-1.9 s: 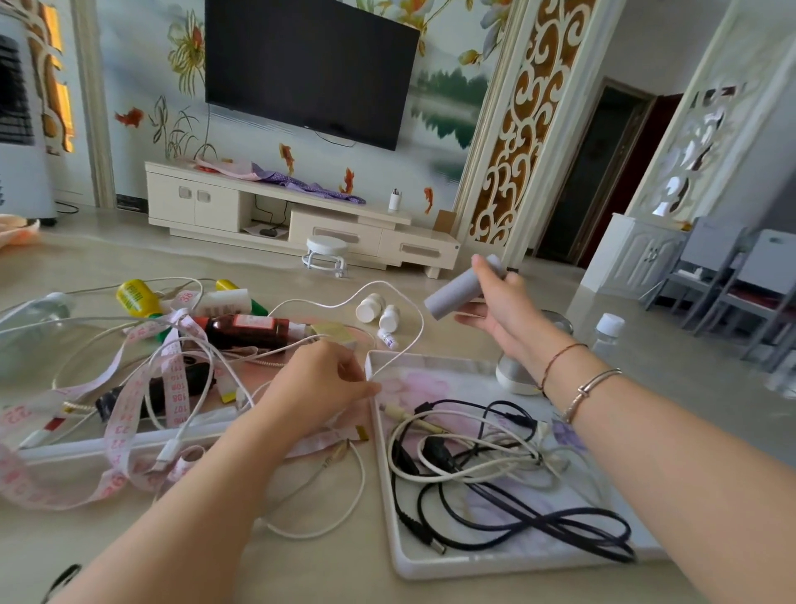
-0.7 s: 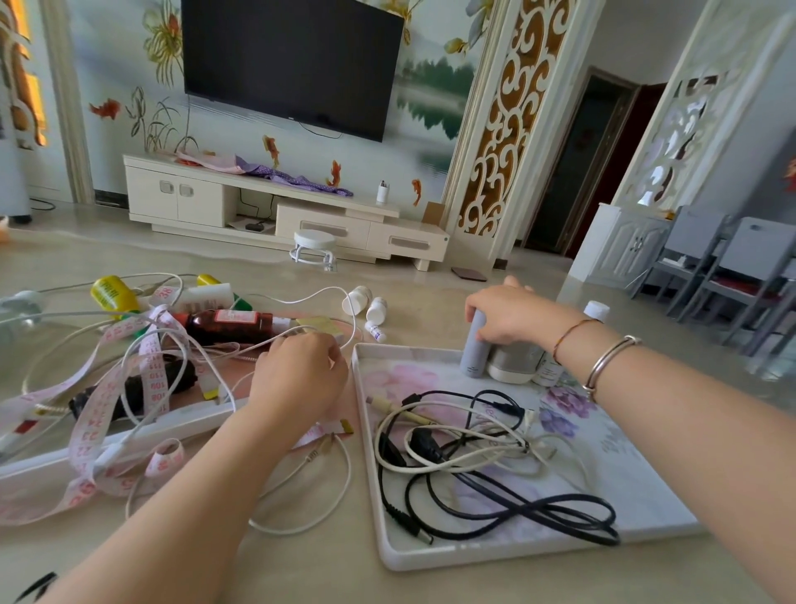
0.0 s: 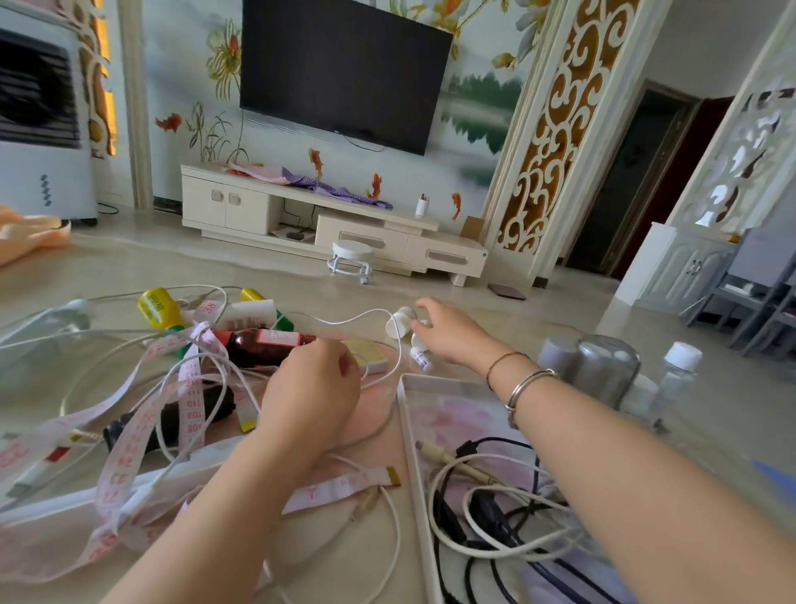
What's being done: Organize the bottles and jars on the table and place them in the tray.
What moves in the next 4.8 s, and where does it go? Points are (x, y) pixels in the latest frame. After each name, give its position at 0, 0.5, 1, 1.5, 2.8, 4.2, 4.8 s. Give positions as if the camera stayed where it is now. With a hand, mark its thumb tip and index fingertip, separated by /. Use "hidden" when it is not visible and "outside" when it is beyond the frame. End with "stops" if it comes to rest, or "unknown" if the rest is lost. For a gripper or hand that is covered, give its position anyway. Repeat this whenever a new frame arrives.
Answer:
small white pill bottle: (399, 324) (399, 300) (483, 368) (510, 395) (503, 395) stops
white pill bottle with green-yellow label: (419, 340) (419, 340) (419, 340) (419, 340) (433, 312) (475, 389) (475, 389)
tiny white vial with purple label: (422, 360) (422, 360) (422, 360) (422, 360) (422, 360) (411, 349) (499, 381)
left hand: (342, 361)/(353, 371) (334, 354)/(342, 367) (351, 371)/(365, 378) (355, 375)/(364, 382) (331, 361)/(340, 376) (332, 356)/(333, 378) (346, 375)/(351, 385)
right hand: (412, 322)/(415, 304) (396, 304)/(405, 292) (479, 351)/(485, 341) (500, 373)/(504, 366) (418, 328)/(436, 322) (417, 346)/(409, 346) (486, 378)/(497, 361)

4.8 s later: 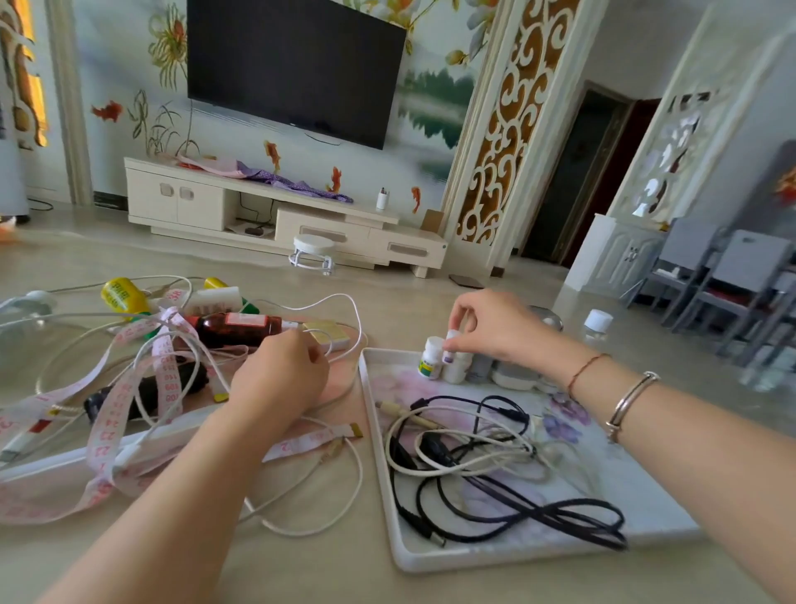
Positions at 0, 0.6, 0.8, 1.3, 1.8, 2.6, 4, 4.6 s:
tiny white vial with purple label: (450, 347) (448, 370) (449, 370) hidden hidden (441, 372) hidden hidden
brown bottle with red cap: (236, 330) (236, 330) (236, 330) (236, 330) (229, 325) (396, 306) (410, 338) (410, 338)
small orange bottle with white cap: (289, 326) (289, 326) (289, 326) (289, 326) (289, 326) (289, 326) (269, 327) (336, 308)
long white charging cable: (323, 300) (326, 299) (325, 299) (274, 303) (256, 363) (304, 306) (246, 315) (285, 307)
left hand: (314, 350)/(320, 359) (314, 353)/(322, 358) (315, 353)/(324, 359) (200, 294)/(218, 299) (170, 315)/(184, 307) (238, 321)/(251, 327) (182, 318)/(203, 312) (234, 333)/(265, 329)
right hand: (440, 347)/(449, 332) (451, 358)/(458, 338) (450, 358)/(458, 337) (306, 309)/(297, 306) (242, 345)/(247, 321) (388, 328)/(395, 288) (282, 312)/(274, 304) (331, 281)/(334, 271)

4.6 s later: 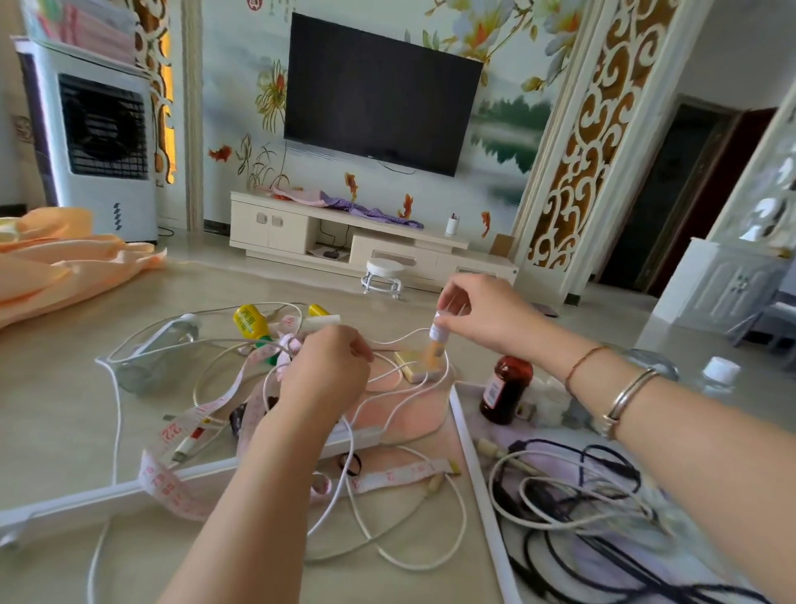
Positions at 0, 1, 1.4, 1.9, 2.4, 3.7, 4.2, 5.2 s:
small orange bottle with white cap: (435, 342) (478, 377) stops
white spray bottle: (318, 325) (314, 324) (313, 323) (320, 326) (445, 289) (544, 397) (542, 407) (542, 407)
yellow glue bottle with green cap: (320, 313) (320, 313) (320, 313) (320, 313) (320, 313) (320, 313) (320, 313) (338, 294)
long white charging cable: (392, 340) (402, 341) (364, 392) (366, 395) (383, 321) (430, 349) (408, 352) (334, 380)
left hand: (346, 362)/(374, 361) (340, 344)/(365, 343) (213, 334)/(233, 327) (227, 331)/(249, 324) (338, 341)/(354, 341) (393, 381)/(412, 385) (321, 339)/(341, 341) (244, 344)/(271, 340)
right hand: (433, 317)/(435, 307) (457, 346)/(455, 335) (324, 319)/(311, 308) (327, 332)/(332, 316) (444, 291)/(448, 288) (535, 409)/(562, 373) (466, 372)/(469, 367) (351, 300)/(352, 299)

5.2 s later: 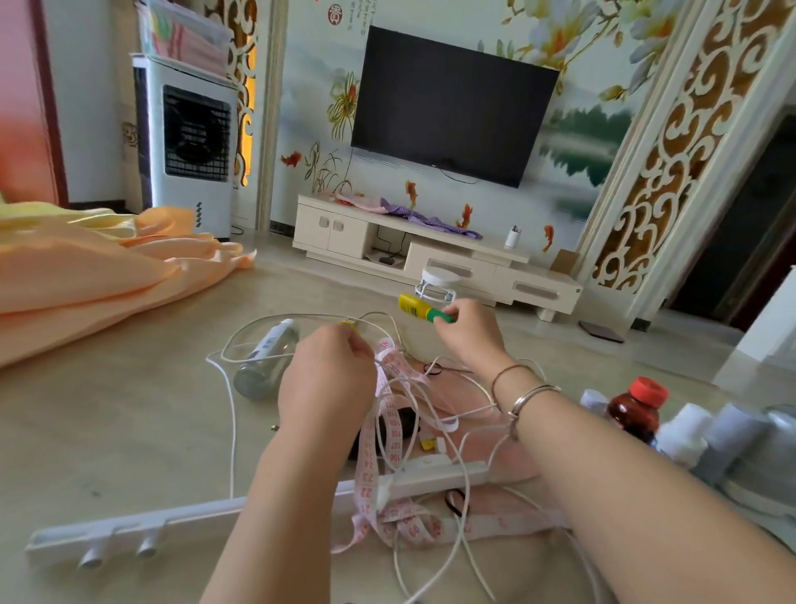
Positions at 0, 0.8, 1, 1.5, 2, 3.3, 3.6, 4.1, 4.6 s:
yellow glue bottle with green cap: (424, 309) (612, 443) (605, 439) (614, 437) stops
yellow glue bottle with green cap: (350, 339) (350, 339) (350, 339) (350, 339) (350, 339) (661, 466) (653, 463) (661, 462) (661, 462)
long white charging cable: (435, 405) (512, 382) (513, 382) (507, 384) (432, 407) (521, 383) (520, 383) (512, 383) (310, 354)
left hand: (347, 357)/(371, 356) (437, 380)/(450, 381) (434, 376)/(449, 377) (402, 353)/(423, 356) (289, 339)/(307, 326) (433, 374)/(454, 383) (432, 372)/(454, 381) (374, 339)/(400, 341) (223, 342)/(254, 335)
right hand: (439, 316)/(438, 315) (622, 413)/(627, 404) (613, 411)/(618, 394) (575, 344)/(591, 333) (391, 329)/(388, 329) (673, 435)/(642, 420) (663, 428)/(639, 406) (580, 400)/(558, 365) (341, 332)/(332, 333)

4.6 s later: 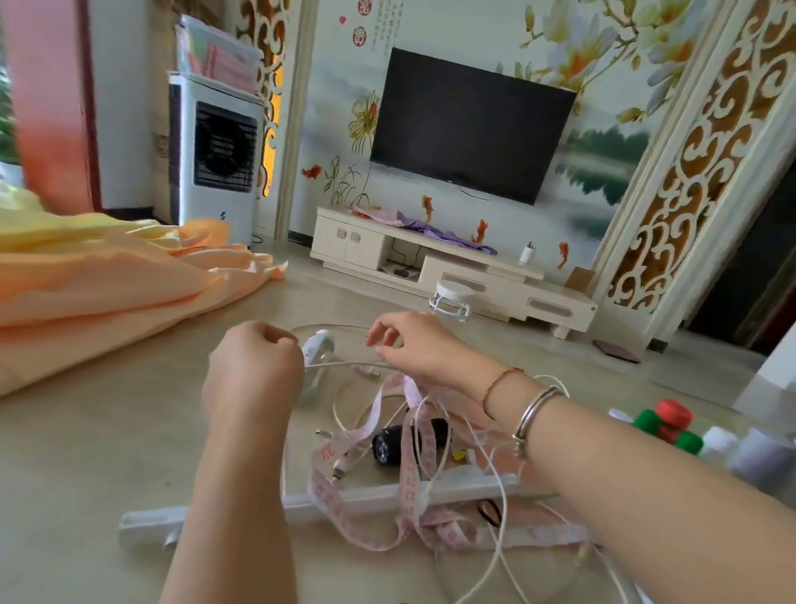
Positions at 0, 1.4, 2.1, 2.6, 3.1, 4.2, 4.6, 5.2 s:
large clear bottle with white cap: (312, 359) outside (756, 486) (748, 483) (743, 481) (754, 483) stops
long white charging cable: (348, 364) (554, 399) (560, 399) (566, 399) (562, 400) (404, 373) (424, 394) (465, 417)
left hand: (274, 350)/(301, 345) (530, 447)/(560, 450) (530, 450)/(557, 463) (534, 457)/(562, 468) (532, 456)/(563, 470) (346, 368)/(373, 346) (365, 372)/(384, 362) (384, 383)/(416, 371)
right hand: (376, 344)/(367, 345) outside (741, 448)/(757, 455) (731, 499)/(768, 495) (724, 510)/(750, 512) (450, 357)/(434, 348) (480, 358)/(477, 345) (505, 403)/(507, 394)

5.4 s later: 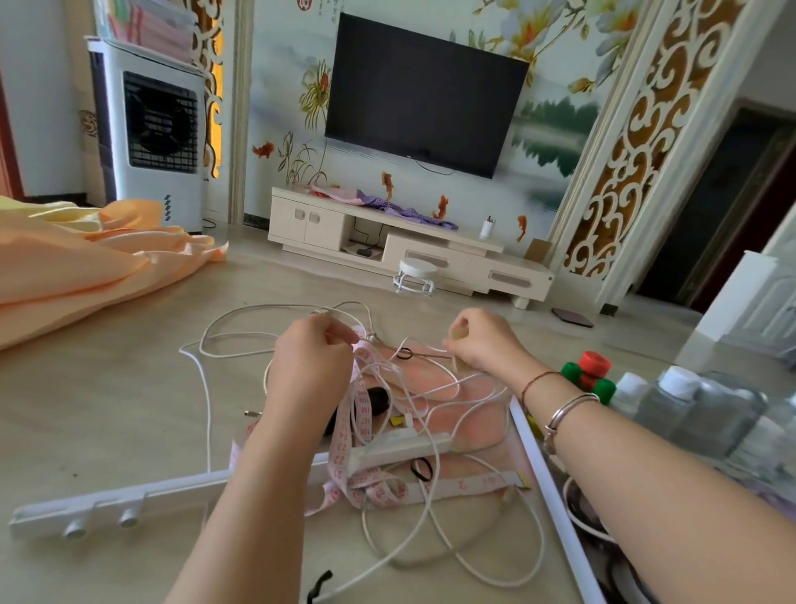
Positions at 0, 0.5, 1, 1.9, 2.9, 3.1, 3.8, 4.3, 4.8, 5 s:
pale yellow rectangular box: (512, 389) (652, 412) (704, 446) (695, 455) (706, 461) stops
black cylindrical flashlight: (356, 410) (356, 410) (356, 410) (375, 404) (414, 356) (472, 345) (757, 436) (681, 444) (677, 436) (677, 436)
long white charging cable: (410, 374) (496, 358) (499, 364) stops
left hand: (323, 349)/(358, 336) (467, 386)/(495, 395) (416, 392)/(419, 396) (377, 393)/(361, 388) (430, 337)/(395, 296) (483, 333)/(457, 293) (544, 446)/(556, 436) (546, 454)/(561, 447) stops
right hand: (448, 340)/(453, 333) (663, 354)/(682, 375) (712, 458)/(706, 427) (756, 467)/(725, 406) (457, 353)/(445, 351) (481, 326)/(433, 349) (741, 436)/(751, 434) (673, 442)/(690, 418) (717, 435)/(731, 402) (717, 458)/(766, 418)

